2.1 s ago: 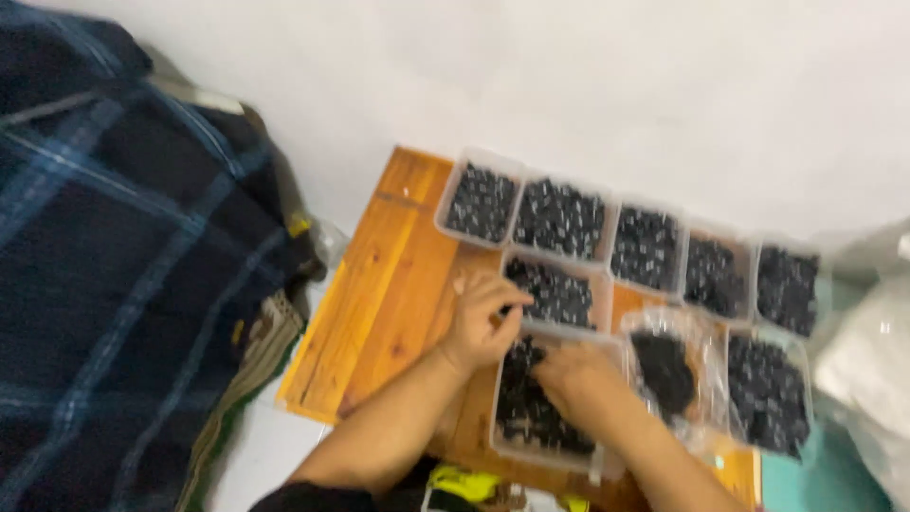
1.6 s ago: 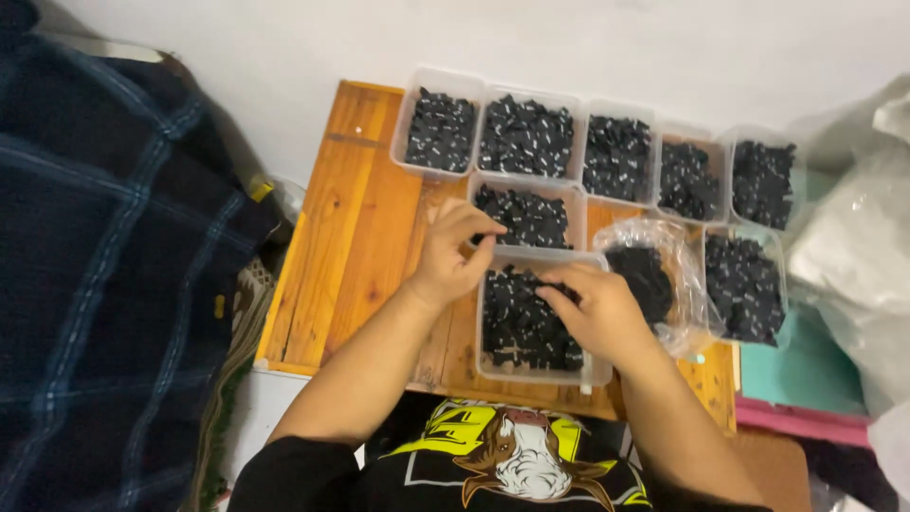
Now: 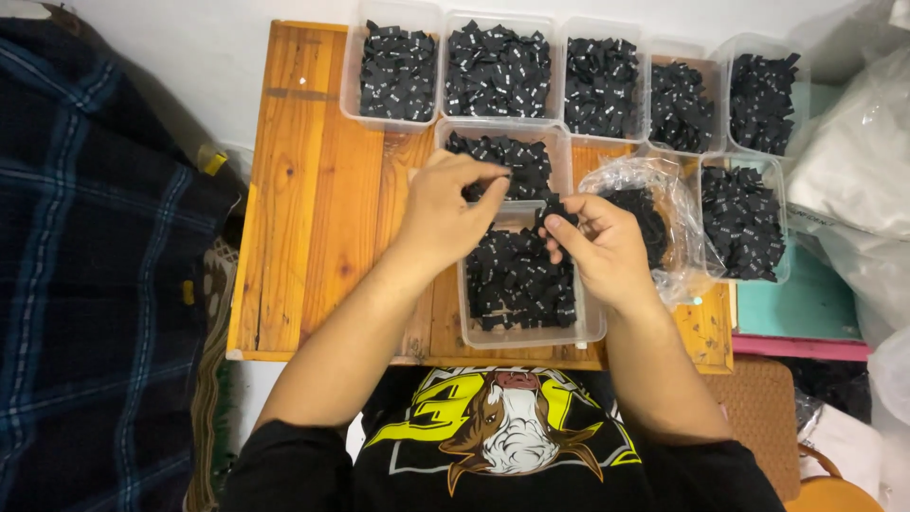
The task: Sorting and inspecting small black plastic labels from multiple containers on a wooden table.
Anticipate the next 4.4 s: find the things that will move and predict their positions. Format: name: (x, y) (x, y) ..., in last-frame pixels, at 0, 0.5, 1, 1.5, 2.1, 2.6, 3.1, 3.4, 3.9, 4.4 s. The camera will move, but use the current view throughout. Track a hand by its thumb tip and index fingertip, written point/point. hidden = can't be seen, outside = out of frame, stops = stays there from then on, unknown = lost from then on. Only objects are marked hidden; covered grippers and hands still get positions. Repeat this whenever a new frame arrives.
bunch of small black labels: (555, 210) (551, 211) (550, 214) (551, 208) (554, 205) (556, 206) (562, 206) (554, 224) (552, 245) (546, 251)
left hand: (503, 180)/(509, 178) (528, 206)/(523, 208) (513, 186)/(524, 175) (536, 220)/(530, 221) (514, 197)/(515, 200) (512, 191)/(513, 202) (524, 213)/(511, 219) (526, 216)/(523, 201) (528, 211)/(532, 205) (518, 193)/(522, 179)
right hand: (550, 219)/(546, 217) (544, 216)/(542, 212) (543, 219)/(539, 213) (548, 213)/(540, 210) (555, 214)/(547, 210) (556, 214)/(547, 214) (555, 208)/(550, 212) (542, 223)/(541, 228) (540, 246)/(541, 258) (532, 252)/(529, 261)

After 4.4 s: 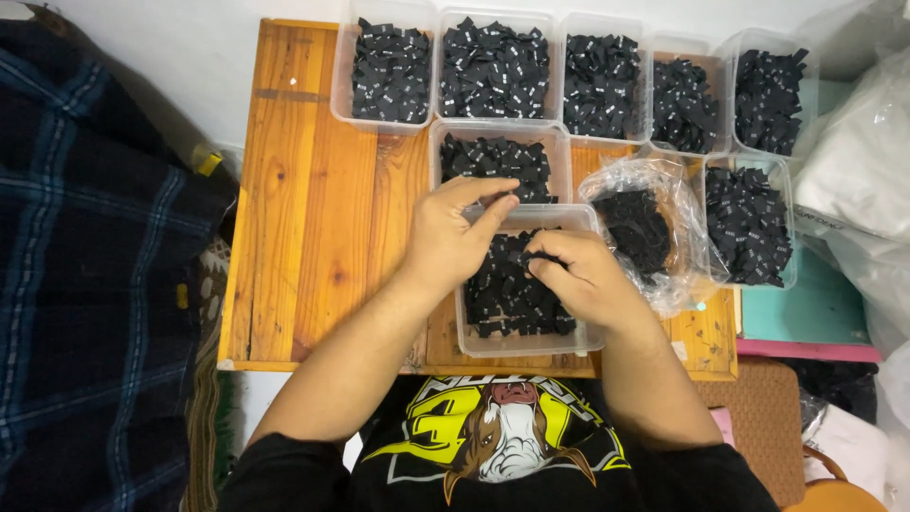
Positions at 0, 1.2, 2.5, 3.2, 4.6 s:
bunch of small black labels: (545, 259) (542, 229) (548, 218) (545, 226) hidden
left hand: (515, 199)/(519, 185) (509, 190)/(515, 165) (524, 221)/(524, 224) (491, 185)/(498, 188) (521, 209)/(531, 199)
right hand: (530, 260)/(526, 268) (534, 228)/(527, 237) (540, 215)/(536, 239) (531, 223)/(523, 230) (539, 231)/(551, 166)

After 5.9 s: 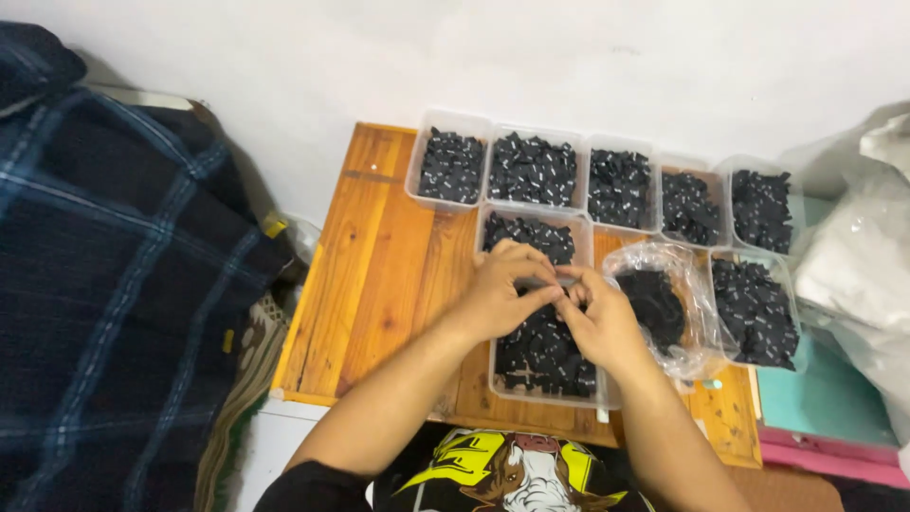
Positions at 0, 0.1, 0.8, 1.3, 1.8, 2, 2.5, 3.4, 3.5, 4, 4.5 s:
left hand: (559, 294)/(557, 290) (557, 289)/(554, 288) (566, 290)/(567, 297) (559, 266)/(559, 274) (551, 250)/(556, 247) (542, 248)/(543, 212) (543, 245)/(552, 237) (569, 281)/(567, 279) (569, 277)/(567, 276) (563, 272)/(564, 265) (547, 248)/(550, 252)
right hand: (558, 295)/(557, 273) (556, 292)/(558, 284) (575, 312)/(574, 306) (578, 280)/(572, 285) (575, 280)/(568, 291) (571, 280)/(566, 292) (568, 284)/(563, 280) (582, 284)/(600, 263) (578, 286)/(596, 263) (575, 286)/(590, 264) (571, 288)/(583, 262)

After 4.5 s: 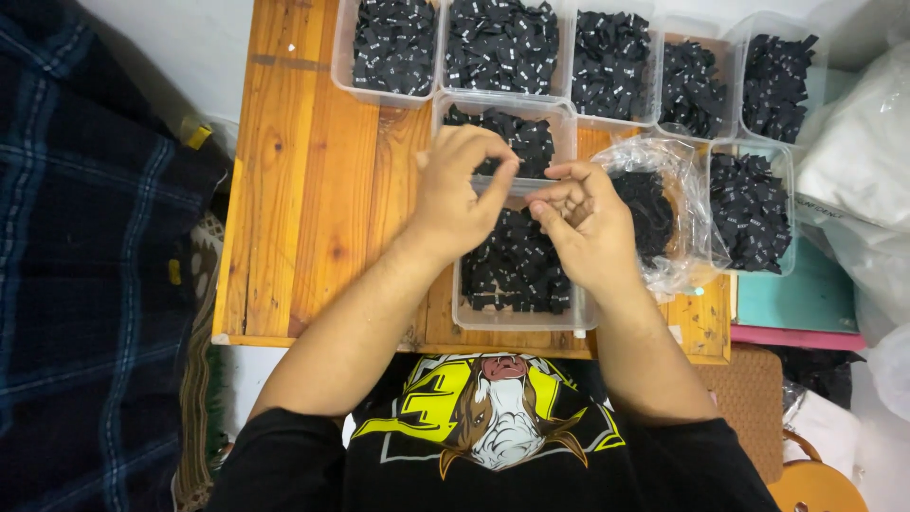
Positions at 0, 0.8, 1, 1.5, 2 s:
left hand: (511, 161)/(515, 167) (494, 178)/(518, 178) (486, 173)/(515, 177) (507, 193)/(511, 198) (512, 191)/(511, 192)
right hand: (541, 205)/(555, 173) (539, 209)/(540, 180) (510, 254)/(511, 215) (513, 219)/(513, 214) (518, 209)/(524, 204)

